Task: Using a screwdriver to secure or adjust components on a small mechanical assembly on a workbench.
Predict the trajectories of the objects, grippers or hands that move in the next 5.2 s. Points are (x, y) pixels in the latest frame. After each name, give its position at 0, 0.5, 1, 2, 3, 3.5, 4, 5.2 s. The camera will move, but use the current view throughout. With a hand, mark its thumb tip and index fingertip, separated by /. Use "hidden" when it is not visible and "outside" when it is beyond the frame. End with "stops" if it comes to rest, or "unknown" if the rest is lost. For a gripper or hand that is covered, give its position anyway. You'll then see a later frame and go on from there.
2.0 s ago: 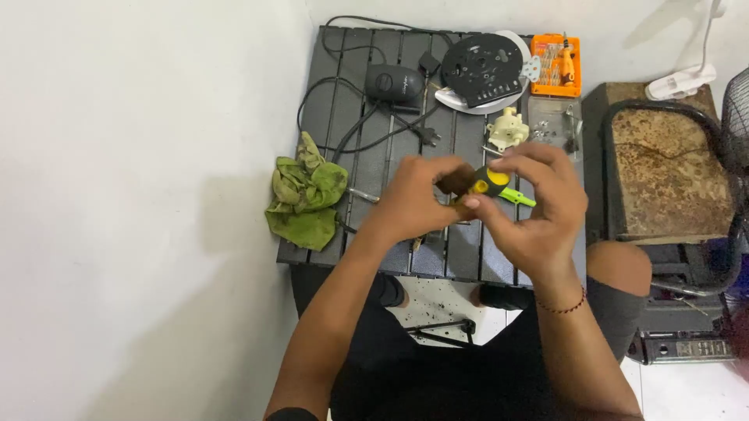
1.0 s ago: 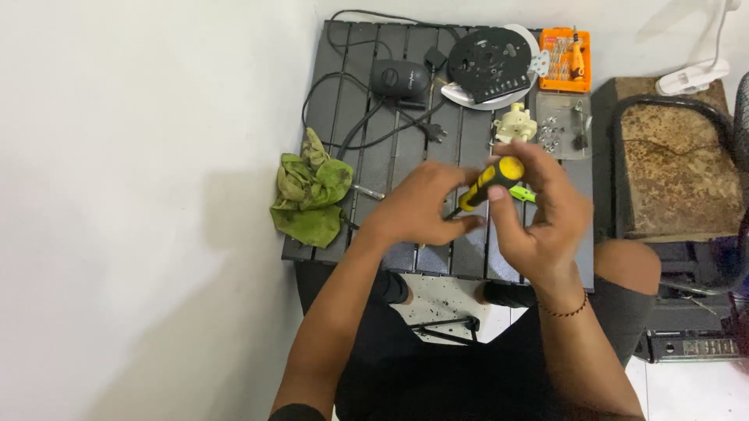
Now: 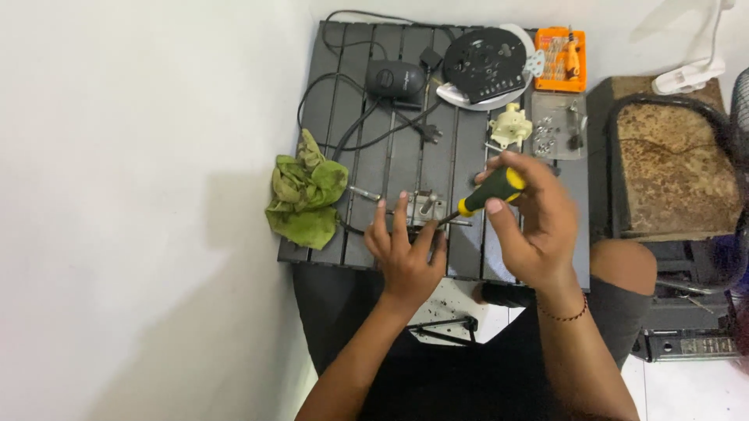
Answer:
dark green and yellow screwdriver: (489, 192) (512, 206) (441, 201) (435, 208) (410, 204) (412, 197) (409, 190) (415, 183)
left hand: (440, 230)/(436, 227) (435, 222)/(428, 221) (373, 222)/(384, 217) (399, 227)/(403, 213) (408, 219)/(415, 201) (415, 228)/(405, 188) (413, 246)/(408, 193) (424, 215)/(422, 179)
right hand: (491, 197)/(504, 155) (519, 221)/(552, 177) (436, 210)/(456, 175) (429, 215)/(450, 191) (390, 211)/(400, 184) (393, 199)/(394, 177) (377, 195)/(381, 182) (408, 186)/(407, 155)

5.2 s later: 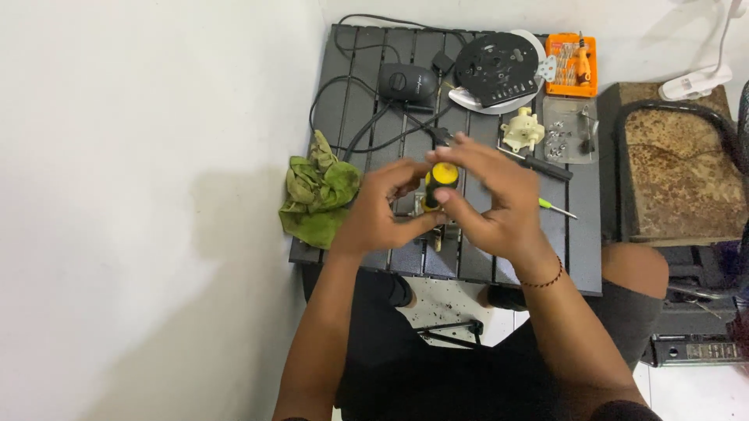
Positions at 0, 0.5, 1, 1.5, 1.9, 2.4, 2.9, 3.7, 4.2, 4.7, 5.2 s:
left hand: (448, 217)/(446, 182) (460, 211)/(453, 177) (462, 195)/(453, 181) (466, 206)/(453, 185) (459, 196)/(441, 184) (466, 207)/(442, 191) (457, 202)/(439, 195) (458, 198)/(441, 193) (455, 203)/(445, 197) (455, 199)/(443, 190) (455, 197)/(442, 191)
right hand: (434, 188)/(434, 157) (438, 183)/(449, 169) (436, 183)/(454, 169) (445, 181)/(456, 168) (437, 186)/(458, 168) (447, 184)/(454, 170) (431, 195)/(451, 160) (433, 191)/(445, 163) (442, 193)/(440, 168) (438, 192)/(437, 161) (438, 188)/(440, 150)

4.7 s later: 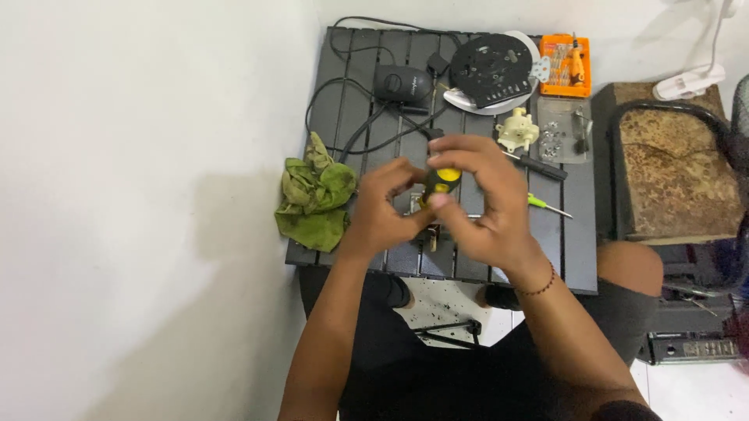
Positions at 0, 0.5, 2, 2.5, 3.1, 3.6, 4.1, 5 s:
dark green and yellow screwdriver: (441, 184) (440, 178) (493, 264) (497, 276) (498, 242) (508, 242) (484, 220) (486, 203)
left hand: (448, 199)/(437, 190) (448, 197)/(436, 191) (436, 260)/(434, 256) (469, 265)/(466, 263) (408, 233)/(406, 231) (456, 247)/(404, 201) (462, 231)/(410, 195) (456, 228)/(414, 195)
right hand: (431, 192)/(429, 161) (430, 188)/(433, 150) (464, 256)/(452, 242) (462, 275)/(456, 262) (487, 239)/(480, 233) (489, 240)/(485, 230) (459, 218)/(451, 196) (455, 215)/(447, 199)

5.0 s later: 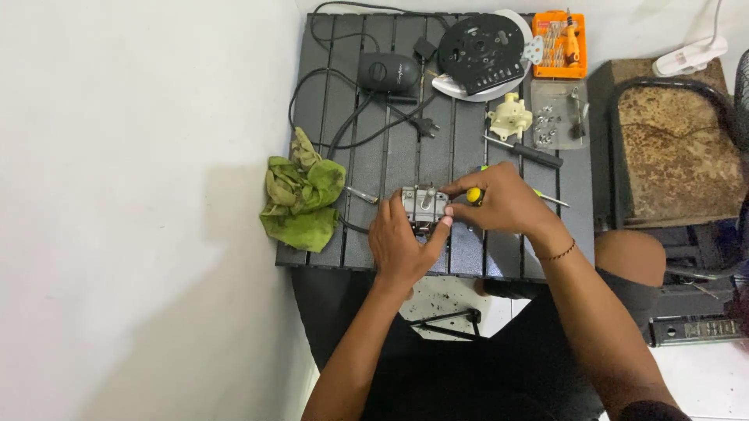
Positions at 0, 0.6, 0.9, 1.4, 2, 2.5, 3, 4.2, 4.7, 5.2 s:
dark green and yellow screwdriver: (476, 196) (480, 196) (464, 277) (459, 283) (460, 285) (492, 280) (541, 234) (448, 200) (441, 195) (422, 181)
small silver screw: (445, 200) (436, 240) (431, 263) (431, 267) (431, 270) (407, 214) (411, 215) (407, 214) (408, 214) hidden
left hand: (447, 224)/(403, 190) (446, 225)/(397, 189) (370, 245)/(401, 228) (410, 248)/(431, 230) (433, 277)/(430, 265) (406, 213)/(407, 204) (407, 216)/(408, 210) stops
right hand: (446, 210)/(437, 193) (448, 212)/(447, 188) (437, 270)/(427, 262) (437, 277)/(431, 272) (439, 272)/(434, 267) (460, 271)/(453, 260) (521, 240)/(535, 202) (421, 194)/(432, 192) (416, 186)/(431, 182) (390, 179)/(406, 163)

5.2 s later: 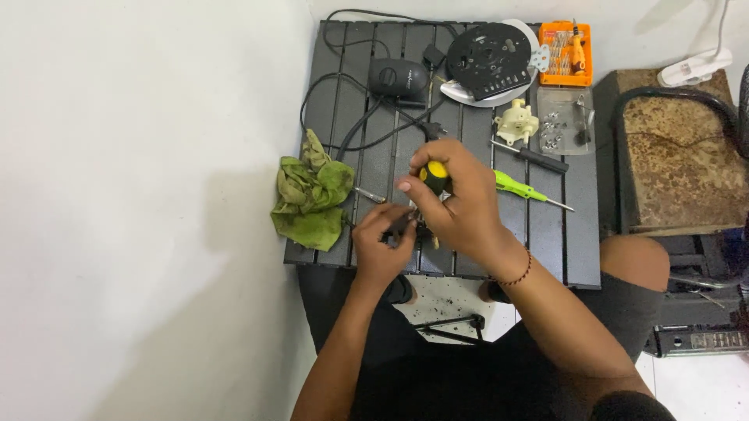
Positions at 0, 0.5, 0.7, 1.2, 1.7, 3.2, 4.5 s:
dark green and yellow screwdriver: (433, 179) (419, 186) (424, 180) (421, 194) stops
left hand: (412, 218)/(414, 208) (410, 217)/(414, 210) (412, 219)/(415, 211) (411, 225)/(406, 178) (414, 220)/(416, 184) stops
right hand: (403, 177)/(418, 162) (428, 181)/(398, 156) (410, 192)/(410, 158) (422, 195)/(398, 174) (428, 199)/(398, 168) (425, 193)/(389, 172) (409, 194)/(393, 161)

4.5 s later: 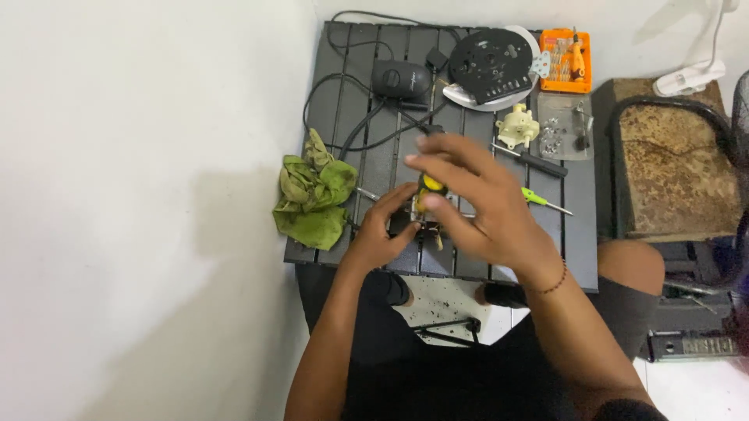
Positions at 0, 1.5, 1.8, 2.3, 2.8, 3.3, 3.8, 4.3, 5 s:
dark green and yellow screwdriver: (429, 191) (419, 206) (421, 206) (541, 205) (490, 295) (442, 275) (428, 259) (407, 258) (384, 199)
small silver screw: hidden hidden hidden (484, 235) (484, 235) (483, 237) (488, 256) (499, 252) (471, 198)
left hand: (419, 227)/(419, 187) (418, 221)/(421, 194) (419, 222)/(421, 192) (418, 226)/(410, 185) (482, 316)/(489, 299) (439, 297)/(442, 298) (425, 286)/(435, 280) (407, 281)/(415, 275) (408, 226)/(378, 215)
right hand: (418, 194)/(403, 160) (416, 216)/(397, 193) (413, 217)/(406, 192) (555, 213)/(588, 170) (491, 300)/(491, 268) (484, 246)/(485, 227) (490, 255)/(494, 257) (500, 249)/(505, 244) (473, 202)/(466, 193)

